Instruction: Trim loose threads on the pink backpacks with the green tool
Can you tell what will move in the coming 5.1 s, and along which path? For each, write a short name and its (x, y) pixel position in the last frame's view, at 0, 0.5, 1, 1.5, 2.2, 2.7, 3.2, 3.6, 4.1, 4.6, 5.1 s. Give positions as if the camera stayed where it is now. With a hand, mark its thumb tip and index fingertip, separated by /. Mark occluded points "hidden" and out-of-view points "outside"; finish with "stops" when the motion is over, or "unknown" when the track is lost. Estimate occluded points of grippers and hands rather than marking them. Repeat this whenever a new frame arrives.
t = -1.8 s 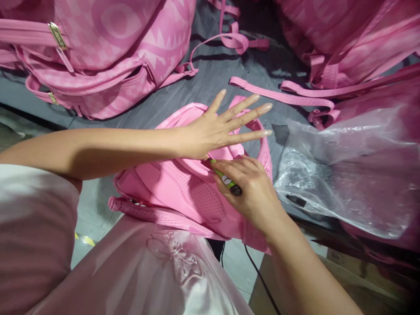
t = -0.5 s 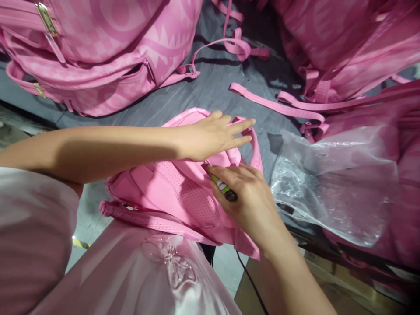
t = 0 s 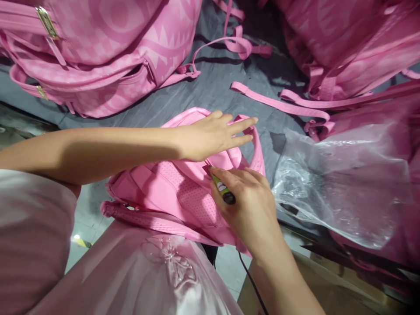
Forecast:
green thread trimming tool: (221, 187) (206, 179) (202, 175) (200, 173) (198, 173) (196, 170) (192, 169) (302, 231) (288, 210) (313, 240) (220, 169)
pink shark-print backpack: (187, 184) (188, 187) (189, 183) (192, 184) (190, 187) (189, 186) (172, 180) (170, 176) (174, 176) (180, 180) (186, 188)
small black tag: hidden hidden hidden hidden hidden hidden hidden hidden hidden (276, 215) (199, 162)
left hand: (214, 150)/(249, 140) (182, 155)/(231, 112) (177, 142)/(226, 115) (175, 145)/(226, 115) (181, 148)/(230, 114) (177, 142)/(226, 114) (180, 133)/(224, 110) (175, 133)/(220, 109) (175, 130)/(218, 105) (180, 146)/(229, 108) (190, 148)/(187, 103)
right hand: (211, 177)/(206, 170) (197, 175)/(194, 162) (192, 171)/(190, 158) (189, 165)/(185, 154) (188, 165)/(184, 153) (188, 164)/(184, 152) (186, 166)/(181, 164) (306, 227)/(303, 220) (294, 213)/(286, 208) (294, 233)/(287, 224) (218, 169)/(206, 161)

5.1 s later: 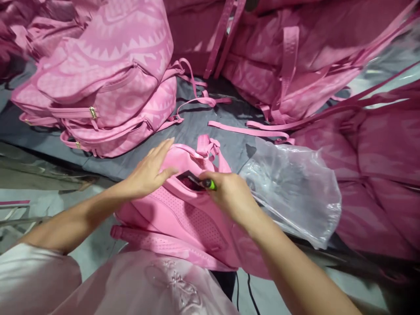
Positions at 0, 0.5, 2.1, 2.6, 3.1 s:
green thread trimming tool: (207, 184) (186, 183) (331, 191) (354, 239) (334, 236)
pink shark-print backpack: (187, 210) (189, 214) (239, 223) stops
small black tag: (190, 180) (178, 177) hidden hidden hidden
left hand: (179, 169)/(174, 141) (168, 189)/(166, 146) unknown
right hand: (204, 184)/(195, 179) (182, 181)/(179, 177) (330, 192)/(340, 175) (352, 246)/(376, 224) (339, 237)/(357, 217)

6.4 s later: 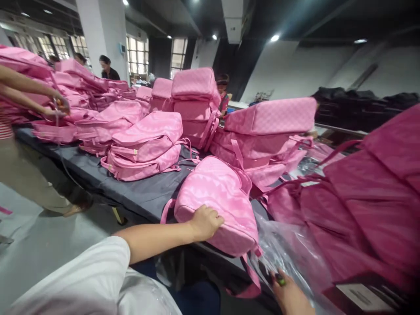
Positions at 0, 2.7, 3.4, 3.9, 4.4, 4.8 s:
green thread trimming tool: (280, 279) (207, 166) (193, 179) (188, 178) (194, 208) (202, 248)
pink shark-print backpack: (217, 201) (274, 243) (268, 230) stops
pink shark-print backpack: (148, 134) (148, 134) (151, 133) (146, 97) (156, 219) (159, 213)
clear plastic bag: (292, 258) (197, 163) (201, 169) (207, 167) stops
left hand: (219, 225)/(218, 219) (222, 230)/(221, 212) (162, 148)/(160, 141) (114, 73)/(117, 79) (115, 199)/(114, 202) (171, 221)/(182, 216)
right hand: (274, 268)/(274, 266) (210, 165)/(209, 162) (193, 180)/(194, 171) (187, 177)/(188, 170) unknown

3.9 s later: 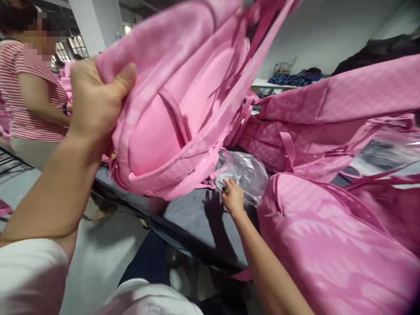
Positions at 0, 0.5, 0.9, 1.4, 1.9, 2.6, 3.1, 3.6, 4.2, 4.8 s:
green thread trimming tool: (225, 189) (245, 233) (276, 300) (243, 295) (249, 288) (283, 297) (268, 280) (270, 284) (268, 283) (226, 263)
pink shark-print backpack: (180, 101) (199, 250) (202, 244) (214, 234) (211, 231) (214, 221) (217, 217) (218, 220) (214, 225) (204, 271)
left hand: (138, 73)/(141, 81) (146, 227)/(145, 229) (220, 255)/(233, 247) (218, 217)/(223, 212) (249, 255)/(242, 243) (237, 254)/(236, 247) (245, 251)/(235, 252) (246, 248)/(238, 251) (235, 242)/(235, 236) (208, 232)/(198, 223)

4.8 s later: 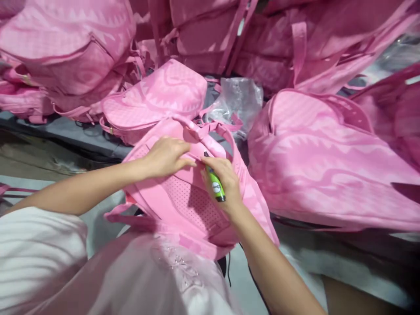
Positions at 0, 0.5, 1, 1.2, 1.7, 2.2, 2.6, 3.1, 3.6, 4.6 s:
green thread trimming tool: (214, 179) (202, 189) (211, 168) (211, 165) (209, 156) (206, 157) (203, 158) (201, 157) (200, 159) (191, 154)
pink shark-print backpack: (194, 192) (190, 185) (190, 183) (188, 180) (186, 177) (185, 175) (184, 174) (183, 174) (185, 175) (197, 179)
left hand: (195, 159)/(185, 155) (190, 147)/(203, 121) (188, 152)/(212, 123) (193, 151)/(217, 128) (195, 143)/(218, 126) (195, 145)/(216, 126) (195, 145)/(214, 125) (194, 142)/(213, 123) (181, 148)/(203, 120) (174, 145)/(199, 122)
right hand: (206, 167)/(201, 157) (191, 174)/(186, 166) (199, 162)/(201, 158) (199, 163)/(198, 156) (199, 156)/(199, 152) (197, 157)/(192, 154) (194, 155)/(191, 155) (192, 156)/(194, 153) (191, 156)/(192, 155) (183, 152)/(185, 149)

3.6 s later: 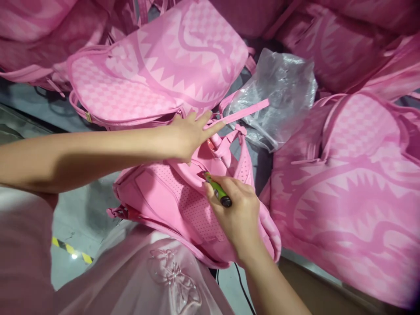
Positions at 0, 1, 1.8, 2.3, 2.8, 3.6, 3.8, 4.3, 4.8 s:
green thread trimming tool: (217, 190) (204, 178) (197, 175) (202, 179) (231, 184) (276, 143) (271, 138) (272, 149) (275, 150)
pink shark-print backpack: (190, 199) (205, 207) (205, 203) (201, 207) (196, 210) (194, 196) (194, 197) (193, 200) (191, 198)
left hand: (188, 158)/(228, 124) (178, 153)/(221, 125) (175, 147)/(220, 128) (179, 144)/(220, 128) (178, 142)/(220, 128) (172, 147)/(214, 130) (172, 146)/(213, 130) (175, 138)/(214, 129) (176, 138)/(215, 128)
right hand: (204, 182)/(205, 178) (193, 174)/(195, 167) (189, 170)/(189, 165) (190, 170)/(189, 165) (223, 168)/(217, 167) (252, 122)/(258, 118) (247, 121)/(250, 121) (249, 131)/(246, 128) (253, 130)/(247, 130)

